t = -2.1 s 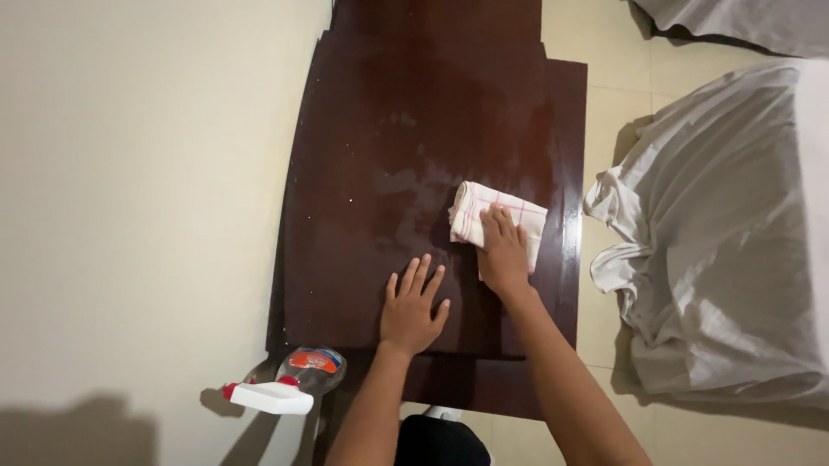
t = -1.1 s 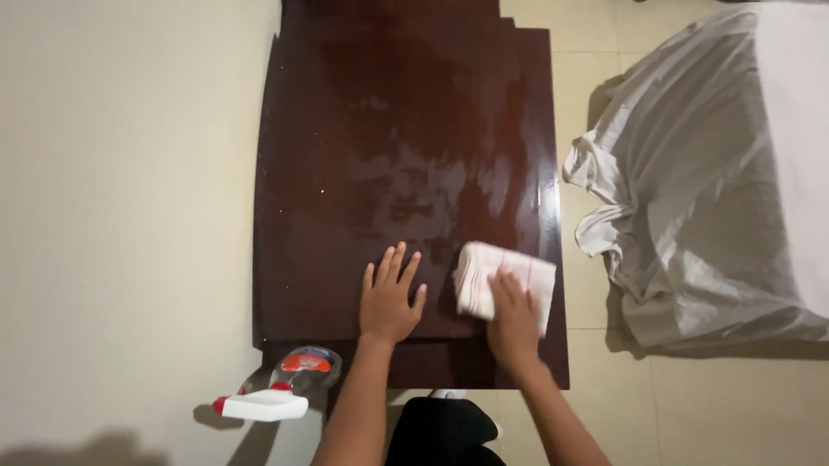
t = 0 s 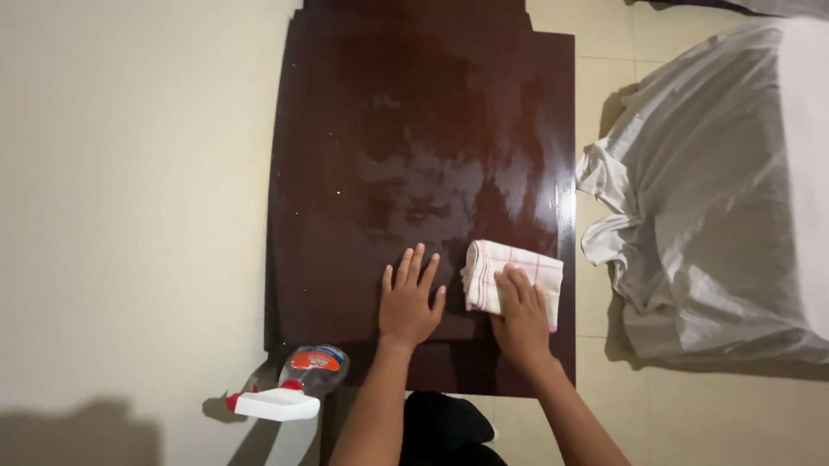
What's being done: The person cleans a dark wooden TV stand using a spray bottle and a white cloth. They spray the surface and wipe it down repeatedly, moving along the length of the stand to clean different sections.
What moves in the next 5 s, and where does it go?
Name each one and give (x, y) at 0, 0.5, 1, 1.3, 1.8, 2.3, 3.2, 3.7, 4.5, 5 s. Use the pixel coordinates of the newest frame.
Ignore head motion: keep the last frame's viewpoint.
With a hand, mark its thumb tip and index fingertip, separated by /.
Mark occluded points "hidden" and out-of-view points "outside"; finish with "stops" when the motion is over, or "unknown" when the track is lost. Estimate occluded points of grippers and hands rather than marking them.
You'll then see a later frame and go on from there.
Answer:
white cloth with pink checks: (513, 282) (486, 205) (501, 295) (535, 252) (507, 341) (505, 345) (469, 254) (442, 231) (469, 280) (468, 263)
left hand: (442, 289)/(435, 255) (443, 292)/(437, 257) (440, 293)/(433, 257) (440, 289)/(433, 255) (441, 296)/(433, 261) (431, 319)/(418, 283) (436, 345)/(383, 294) stops
right hand: (498, 311)/(499, 272) (473, 231)/(470, 197) (495, 327)/(486, 291) (525, 277)/(524, 245) (498, 370)/(490, 340) (493, 366)/(485, 337) (436, 286)/(451, 228) (439, 255)/(419, 228) (444, 324)/(448, 265) (470, 280)/(464, 254)

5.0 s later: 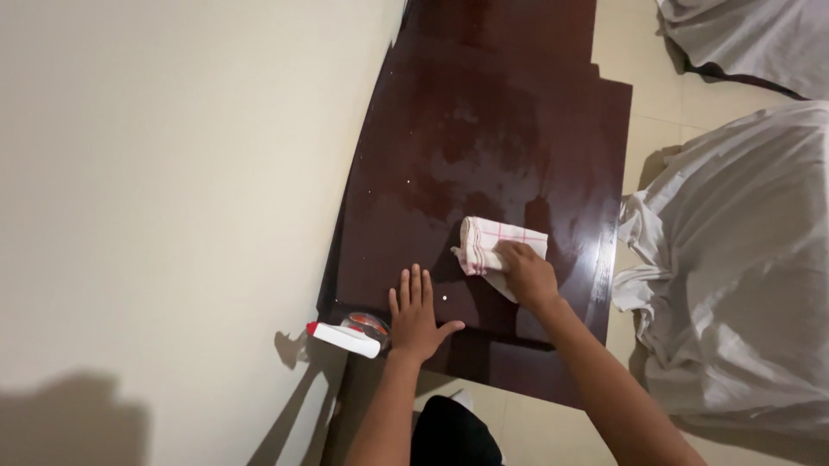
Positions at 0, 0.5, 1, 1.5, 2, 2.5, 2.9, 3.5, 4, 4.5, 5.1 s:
white cloth with pink checks: (501, 252) (535, 251) (530, 262) (442, 222) (468, 254) (529, 242) (537, 295) (549, 303) (552, 312) (556, 290) (551, 286)
right hand: (502, 268)/(499, 244) (534, 275)/(527, 250) (530, 287)/(518, 251) (452, 240)/(422, 220) (480, 277)/(454, 249) (532, 268)/(514, 235) (544, 323)/(518, 288) (552, 330)/(531, 292) (555, 339)/(534, 302) (551, 315)/(539, 280) (548, 314)/(534, 276)

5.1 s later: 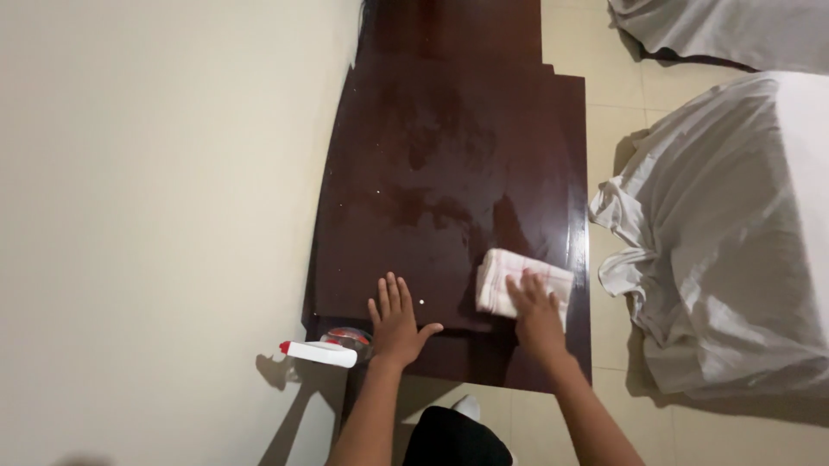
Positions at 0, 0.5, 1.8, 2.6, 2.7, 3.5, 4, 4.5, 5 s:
white cloth with pink checks: (525, 286) (489, 267) (475, 341) (475, 322) (475, 322) (475, 322) (481, 313) (427, 266) (446, 228)
spray bottle with white trigger: (333, 348) (333, 348) (333, 348) (349, 302) (355, 301) (556, 378) (608, 449) outside (525, 437)
left hand: (442, 326)/(398, 278) (441, 326)/(396, 279) (425, 346)/(413, 299) (334, 332)/(347, 299) (337, 327)/(350, 296) (545, 409)/(583, 401) (484, 359)/(498, 309) (416, 297)/(426, 262) (427, 392)/(432, 360)
right hand: (530, 315)/(511, 278) (500, 293)/(475, 259) (468, 372)/(460, 323) (351, 335)/(347, 301) (356, 339)/(356, 309) (530, 386)/(541, 360) (586, 442)/(601, 413) outside/(545, 441) (493, 442)/(487, 416)

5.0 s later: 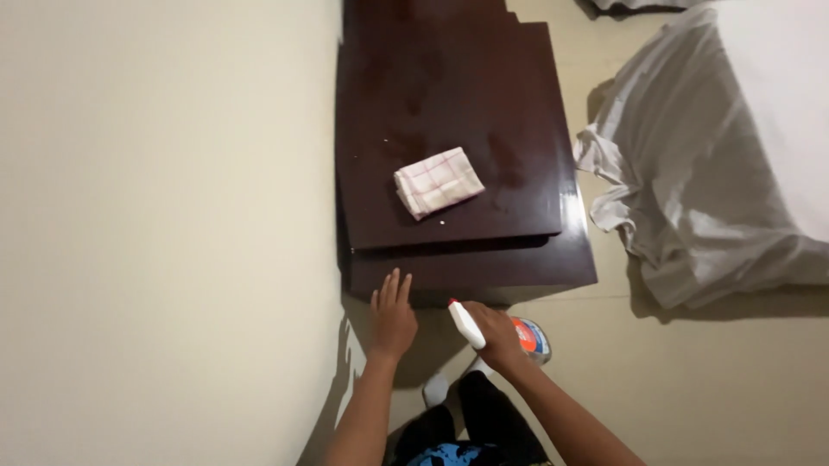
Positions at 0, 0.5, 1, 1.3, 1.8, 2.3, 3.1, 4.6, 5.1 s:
spray bottle with white trigger: (503, 334) (475, 325) (537, 314) (567, 315) (589, 323) (623, 269) (636, 221) (599, 75) (578, 25)
left hand: (408, 304)/(408, 274) (380, 307)/(377, 279) (442, 274)/(453, 246) (473, 260)/(488, 234) (490, 255)/(507, 228) (551, 239)/(565, 209) (571, 226)/(577, 196) (545, 68)/(545, 41) (535, 31)/(532, 4)
right hand: (469, 330)/(459, 305) (440, 327)/(434, 302) (509, 298)/(505, 273) (542, 293)/(540, 273) (565, 305)/(562, 278) (608, 258)/(605, 236) (618, 218)/(617, 199) (588, 54)/(579, 36) (572, 7)/outside

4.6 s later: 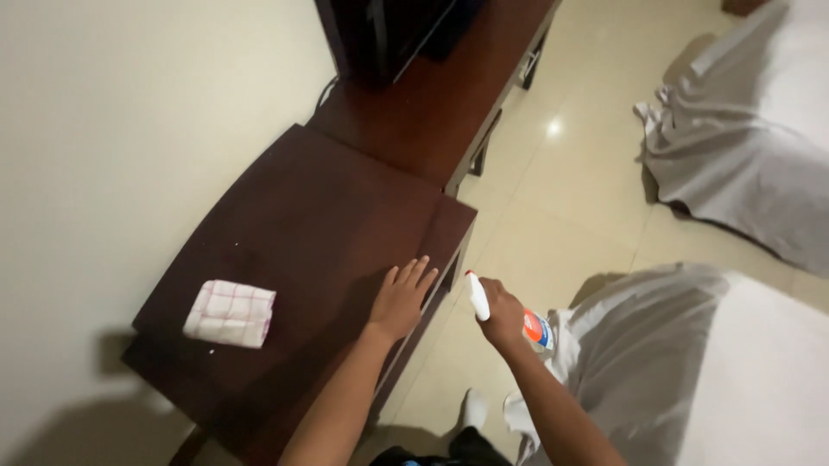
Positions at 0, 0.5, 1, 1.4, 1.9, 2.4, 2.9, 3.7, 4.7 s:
spray bottle with white trigger: (512, 317) (517, 248) (521, 169) (514, 130) (530, 90) (575, 52) (582, 6) outside outside
left hand: (412, 297)/(432, 267) (429, 250)/(442, 219) (441, 183)/(445, 152) (441, 150)/(444, 121) (463, 103)/(472, 77) (514, 54)/(520, 28) (535, 12)/outside outside outside
right hand: (483, 301)/(478, 279) (486, 244)/(474, 223) (485, 174)/(473, 155) (486, 139)/(473, 123) (504, 91)/(493, 74) (551, 54)/(541, 38) (556, 10)/outside outside outside

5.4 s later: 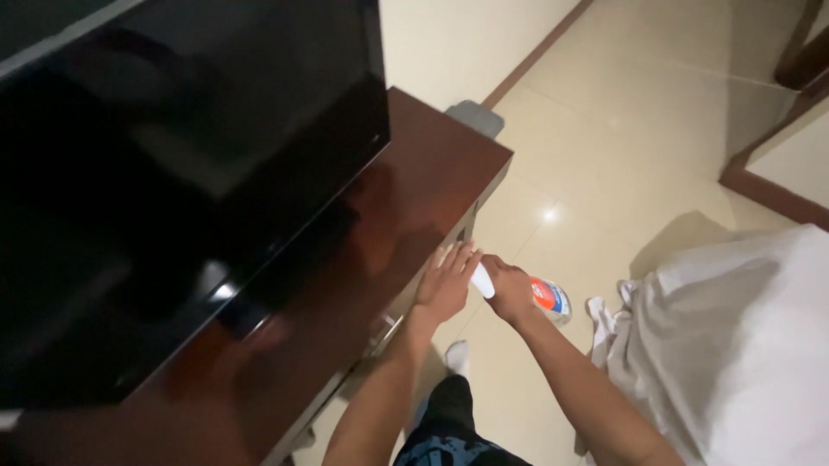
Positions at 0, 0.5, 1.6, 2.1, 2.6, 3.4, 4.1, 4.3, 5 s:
spray bottle with white trigger: (521, 290) (492, 383) outside outside outside outside outside outside outside
left hand: (460, 277)/(476, 247) (430, 365)/(451, 330) outside outside outside outside outside outside outside
right hand: (483, 284)/(479, 261) (454, 368)/(449, 341) outside outside outside outside outside outside outside

